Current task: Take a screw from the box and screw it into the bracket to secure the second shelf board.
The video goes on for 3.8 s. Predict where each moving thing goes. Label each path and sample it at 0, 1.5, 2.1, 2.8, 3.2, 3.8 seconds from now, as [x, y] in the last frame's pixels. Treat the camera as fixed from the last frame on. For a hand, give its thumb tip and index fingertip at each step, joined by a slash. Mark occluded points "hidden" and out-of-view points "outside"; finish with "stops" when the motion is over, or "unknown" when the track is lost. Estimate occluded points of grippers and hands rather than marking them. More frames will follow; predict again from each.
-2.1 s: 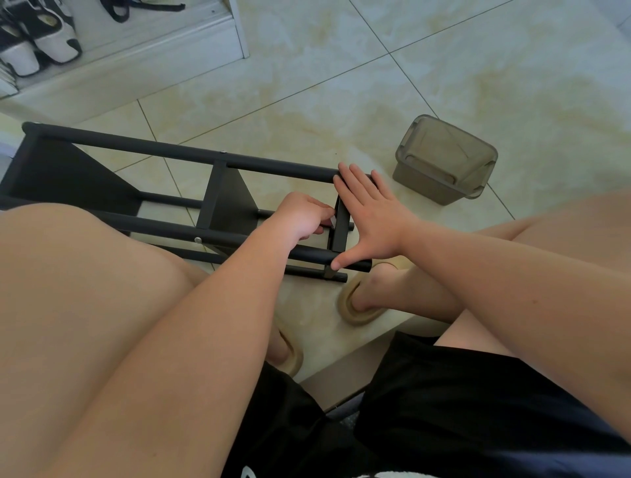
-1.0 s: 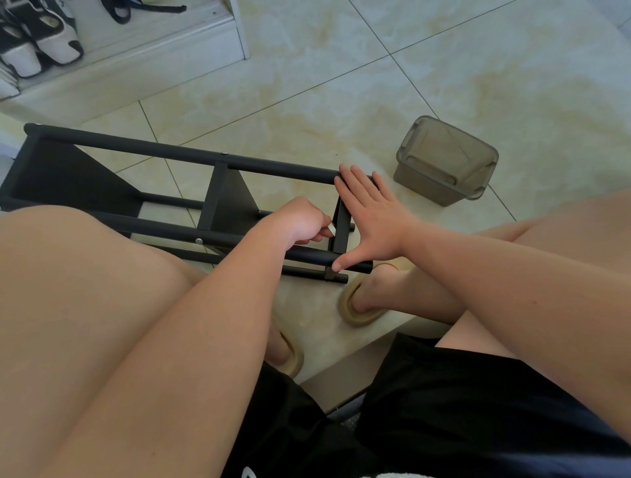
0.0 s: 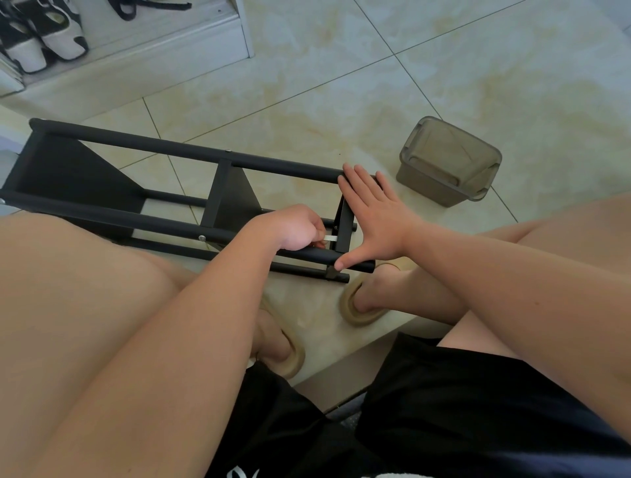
black three-tier shelf rack: [226, 199] [239, 179] [238, 155] [237, 151] [243, 158] [234, 132]
small silver wrench: [329, 239] [292, 123] [293, 177] [294, 177] [304, 151] [313, 168]
left hand: [320, 233]/[326, 245] [275, 119]/[280, 133] [277, 178]/[279, 181] [278, 177]/[280, 183] [289, 142]/[285, 155] [307, 163]/[309, 167]
right hand: [330, 263]/[342, 173] [346, 158]/[350, 139] [348, 194]/[350, 179] [340, 193]/[340, 175] [339, 199]/[325, 151] [327, 170]/[313, 126]

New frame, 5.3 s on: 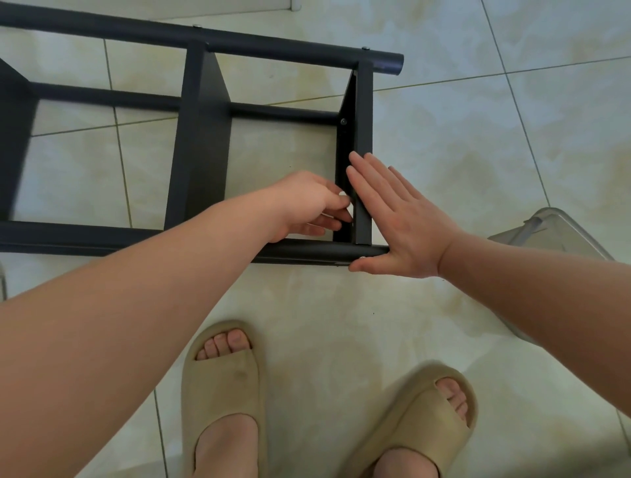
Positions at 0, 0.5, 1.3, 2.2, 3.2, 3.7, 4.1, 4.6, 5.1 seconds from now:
small silver wrench: [347, 203] [349, 209] [343, 217] [333, 229] [346, 209] [347, 204] [348, 205] [347, 206] [346, 214]
left hand: [350, 197]/[348, 198] [346, 201]/[347, 205] [332, 212]/[340, 216] [323, 228]/[330, 225] [349, 205]/[345, 204] [351, 199]/[346, 199] [353, 201]/[347, 198] [347, 204]/[349, 208] [338, 207]/[342, 210]

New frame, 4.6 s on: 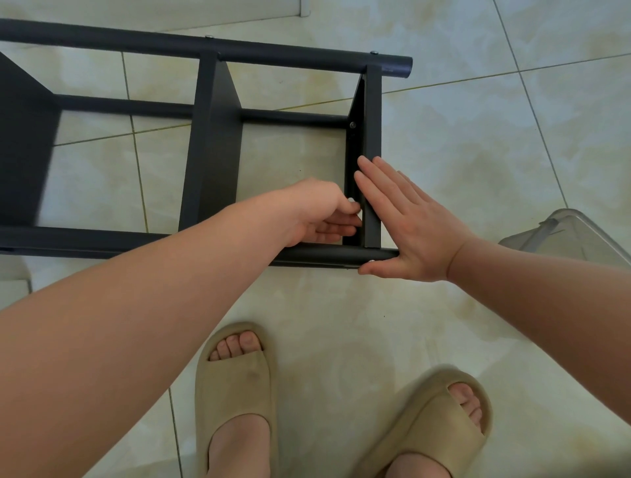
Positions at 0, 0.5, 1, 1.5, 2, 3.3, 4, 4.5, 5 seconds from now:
small silver wrench: [357, 209] [355, 217] [352, 226] [352, 234] [351, 225] [357, 209] [356, 216] [352, 222] [350, 231]
left hand: [356, 207]/[358, 212] [348, 211]/[352, 213] [339, 227]/[349, 230] [339, 242]/[347, 244] [343, 219]/[349, 219] [352, 202]/[358, 207] [349, 208]/[354, 210] [341, 217]/[351, 221] [335, 234]/[346, 240]

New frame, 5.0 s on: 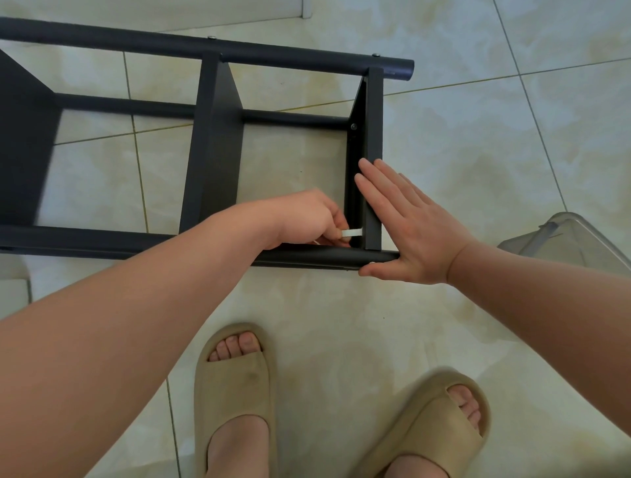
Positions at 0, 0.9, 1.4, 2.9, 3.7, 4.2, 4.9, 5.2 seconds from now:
black three-tier shelf rack: [211, 148] [211, 147] [211, 148] [211, 147] [211, 147] [211, 147] [209, 171] [216, 169]
small silver wrench: [351, 233] [348, 233] [356, 215] [355, 221] [354, 234] [354, 237] [343, 66] [317, 36]
left hand: [335, 236]/[346, 242] [337, 229]/[345, 225] [355, 209]/[354, 210] [346, 216]/[354, 218] [340, 240]/[350, 242] [344, 244]/[351, 246] [320, 63]/[322, 73] [295, 44]/[295, 45]
right hand: [354, 261]/[362, 175] [354, 262]/[362, 173] [354, 263]/[362, 175] [354, 263]/[363, 175] [354, 262]/[362, 174] [354, 262]/[362, 176] [378, 127]/[383, 61] [366, 108]/[375, 60]

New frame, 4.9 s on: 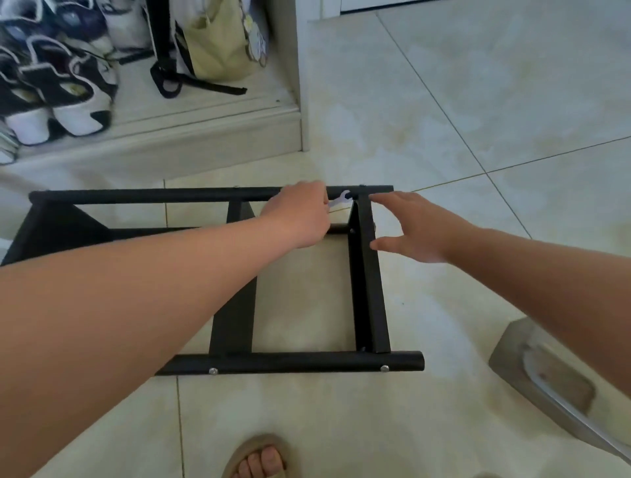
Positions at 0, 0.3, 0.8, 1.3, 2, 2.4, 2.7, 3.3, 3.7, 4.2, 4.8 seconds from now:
black three-tier shelf rack: [235, 291] [238, 284] [225, 314] outside outside outside outside outside outside outside outside
small silver wrench: [337, 201] [316, 175] [348, 196] outside outside outside outside outside outside outside outside
left hand: [320, 201]/[321, 206] [299, 183]/[299, 183] [322, 199]/[324, 206] outside outside outside outside outside outside outside outside
right hand: [371, 242]/[368, 192] [360, 224]/[362, 185] [401, 285]/[422, 223] outside outside outside outside outside outside outside outside

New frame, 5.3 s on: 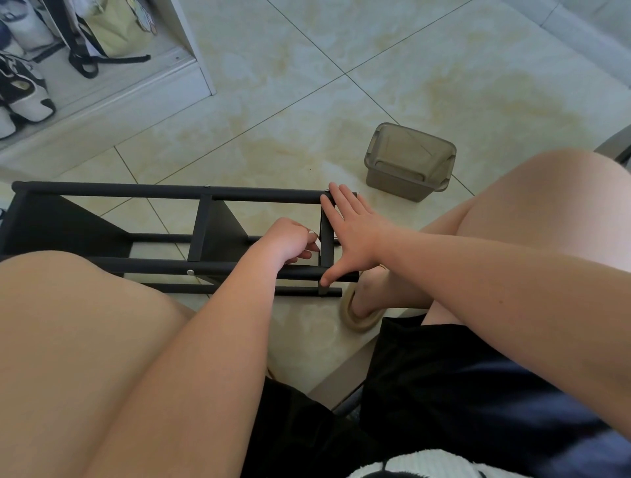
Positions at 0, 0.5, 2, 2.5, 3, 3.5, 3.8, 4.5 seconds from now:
small silver wrench: [317, 240] [317, 244] [313, 256] [309, 257] [314, 249] [316, 243] stops
left hand: [311, 233]/[313, 235] [312, 237]/[316, 244] [303, 255]/[310, 258] [297, 254]/[306, 257] [309, 242]/[315, 247] [314, 229]/[313, 230] [313, 229]/[314, 230] [312, 234]/[315, 241]

